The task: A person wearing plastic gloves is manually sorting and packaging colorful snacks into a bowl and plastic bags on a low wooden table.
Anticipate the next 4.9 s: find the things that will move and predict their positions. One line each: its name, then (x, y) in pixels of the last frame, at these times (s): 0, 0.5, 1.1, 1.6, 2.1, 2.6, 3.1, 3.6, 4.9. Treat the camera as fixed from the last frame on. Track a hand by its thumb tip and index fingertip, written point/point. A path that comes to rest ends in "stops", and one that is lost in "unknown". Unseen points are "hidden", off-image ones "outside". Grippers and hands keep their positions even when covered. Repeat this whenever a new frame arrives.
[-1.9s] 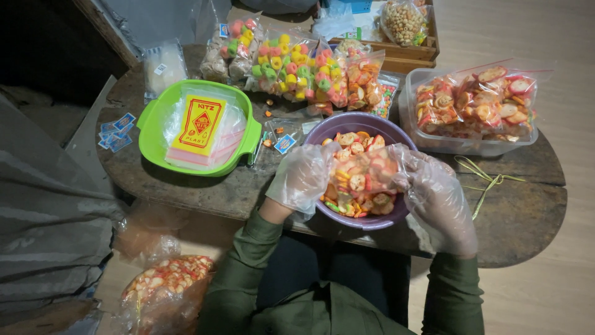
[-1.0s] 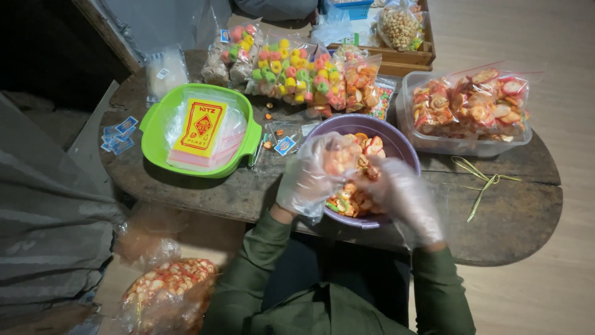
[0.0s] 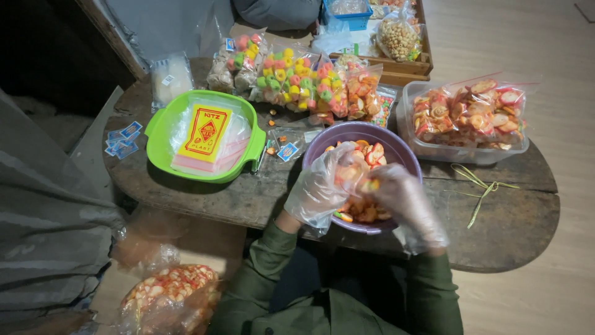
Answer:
clear zip bag of red-orange crackers: (348, 174) (363, 177) (364, 176) (372, 168) (371, 163) (357, 159) (367, 168) (369, 170) (359, 174)
left hand: (359, 180)/(354, 145) (372, 193)/(359, 151) (377, 194)/(368, 157) (390, 171)/(382, 144) (377, 162)/(372, 133) (361, 173)/(359, 142) (356, 186)/(357, 154) (370, 201)/(363, 160) (356, 190)/(349, 177)
right hand: (367, 199)/(369, 182) (381, 174)/(388, 163) (358, 185)/(357, 168) (368, 156)/(375, 149) (370, 149)/(373, 135) (363, 190)/(375, 149) (379, 185)/(392, 181) (395, 175)/(386, 175) (388, 178)/(381, 179)

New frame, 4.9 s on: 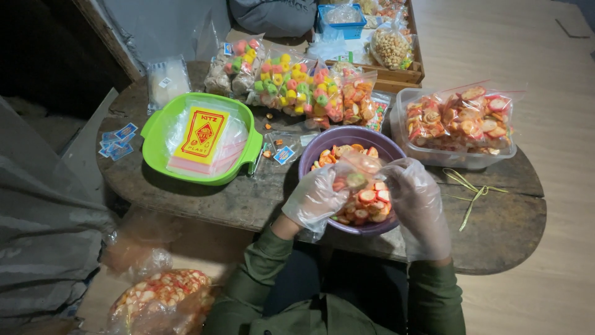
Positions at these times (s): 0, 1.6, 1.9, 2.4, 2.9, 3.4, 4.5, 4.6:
clear zip bag of red-orange crackers: (356, 174) (346, 183) (345, 184) (352, 181) (367, 164) (367, 163) (367, 171) (369, 170)
left hand: (353, 191)/(347, 178) (358, 193)/(348, 167) (364, 195)/(351, 166) (370, 190)/(354, 164) (372, 178)/(366, 157) (362, 191)/(366, 158) (374, 199)/(374, 150) (374, 199)/(373, 149)
right hand: (385, 178)/(378, 179) (374, 183)/(380, 189) (355, 209)/(363, 203) (352, 189)/(354, 193) (363, 151)/(372, 128) (362, 155)/(364, 139) (364, 178)/(357, 166) (382, 167)/(378, 157)

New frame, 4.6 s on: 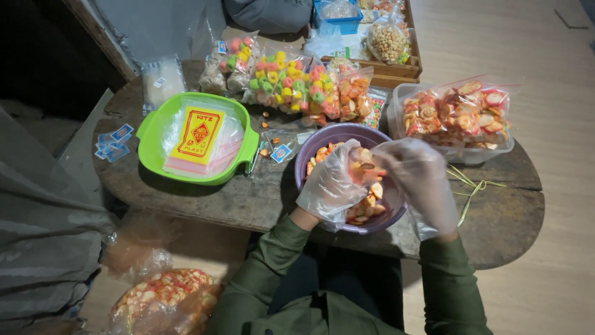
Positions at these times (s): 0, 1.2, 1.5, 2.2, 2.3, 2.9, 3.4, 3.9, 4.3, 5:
clear zip bag of red-orange crackers: (363, 167) (359, 170) (358, 169) (359, 176) (359, 178) (357, 182) (355, 175) (333, 172) (339, 174) (359, 170)
left hand: (368, 196)/(366, 146) (365, 190)/(356, 159) (362, 191)/(361, 164) (362, 177)/(356, 159) (366, 175)/(361, 162) (362, 179)/(358, 157) (372, 195)/(347, 143) (353, 177)/(340, 144) (359, 178)/(346, 145) (369, 174)/(358, 147)
right hand: (375, 164)/(372, 154) (372, 179)/(372, 164) (373, 182)/(371, 168) (380, 171)/(378, 166) (379, 172)/(377, 165) (376, 178)/(370, 166) (367, 182)/(361, 176) (358, 193)/(356, 188) (362, 185)/(359, 171) (373, 157)/(370, 152)

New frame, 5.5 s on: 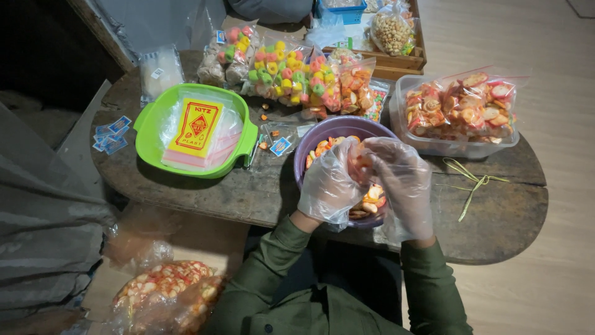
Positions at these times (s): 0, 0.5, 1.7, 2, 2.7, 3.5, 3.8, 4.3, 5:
clear zip bag of red-orange crackers: (360, 165) (359, 166) (359, 163) (356, 166) (349, 180) (350, 182) (352, 180) (355, 162) (351, 156)
left hand: (370, 168)/(359, 139) (370, 176)/(359, 141) (369, 177)/(365, 146) (365, 179)/(361, 145) (346, 158)/(342, 153) (359, 162)/(352, 149) (352, 166)/(349, 154) (369, 186)/(343, 126) (360, 181)/(341, 137)
right hand: (370, 153)/(371, 139) (372, 164)/(371, 159) (378, 154)/(369, 153) (355, 174)/(361, 169) (348, 169)/(353, 158) (361, 165)/(365, 166) (374, 171)/(375, 175) (382, 153)/(382, 159) (367, 175)/(377, 172)

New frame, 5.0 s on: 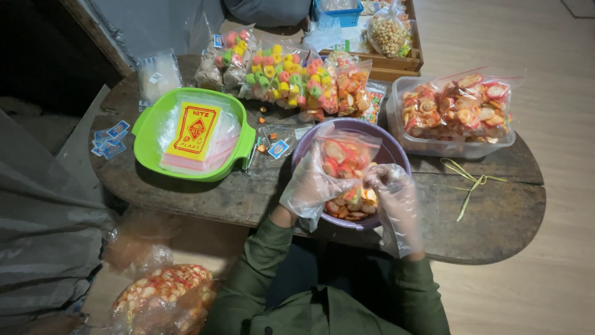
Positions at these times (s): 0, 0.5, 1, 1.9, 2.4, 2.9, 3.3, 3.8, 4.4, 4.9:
clear zip bag of red-orange crackers: (347, 158) (351, 160) (356, 165) (359, 185) (362, 184) (362, 183) (363, 184) (363, 185) (349, 177) (356, 175)
left hand: (355, 182)/(336, 139) (367, 185)/(346, 145) (365, 172)/(342, 127) (373, 172)/(363, 160) (358, 171)/(349, 165) (353, 171)/(342, 172) (337, 177)/(347, 178) (352, 177)/(351, 167) (331, 155)/(328, 153) (328, 161)/(331, 165)
right hand: (363, 176)/(373, 174) (359, 177)/(367, 173) (368, 160)/(376, 164) (357, 171)/(366, 170) (370, 168)/(372, 172) (370, 168)/(373, 170) (374, 164)/(376, 164) (389, 155)/(386, 160) (338, 200)/(347, 181) (355, 195)/(370, 173)

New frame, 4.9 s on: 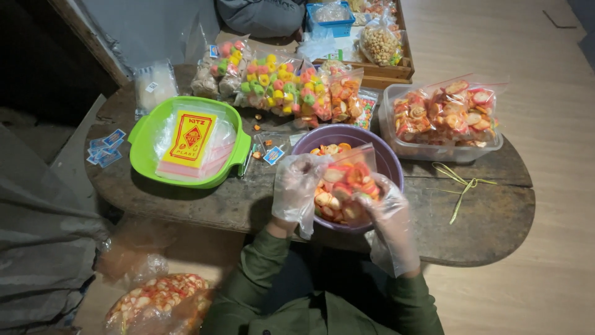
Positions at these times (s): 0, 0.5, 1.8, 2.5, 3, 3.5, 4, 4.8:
clear zip bag of red-orange crackers: (349, 179) (502, 167) (490, 127) stops
empty clear zip bag: hidden hidden hidden hidden hidden hidden (223, 132) (252, 138)
pack of zip bags with yellow label: (189, 141) (189, 141) (189, 141) (189, 141) (178, 142) (178, 144) (161, 144) (181, 142)
left hand: (322, 166)/(324, 170) (323, 176)/(319, 154) (288, 178)/(287, 167) (219, 147)/(210, 148) (198, 139)/(195, 143) (205, 133)/(200, 134) (226, 142)/(214, 137) (209, 137)/(202, 143)
right hand: (349, 200)/(363, 177) (502, 176)/(506, 139) (498, 188)/(507, 180) (374, 202)/(371, 214) (374, 197)/(373, 211) (310, 168)/(312, 156) (239, 138)/(238, 140) (253, 136)/(253, 136)

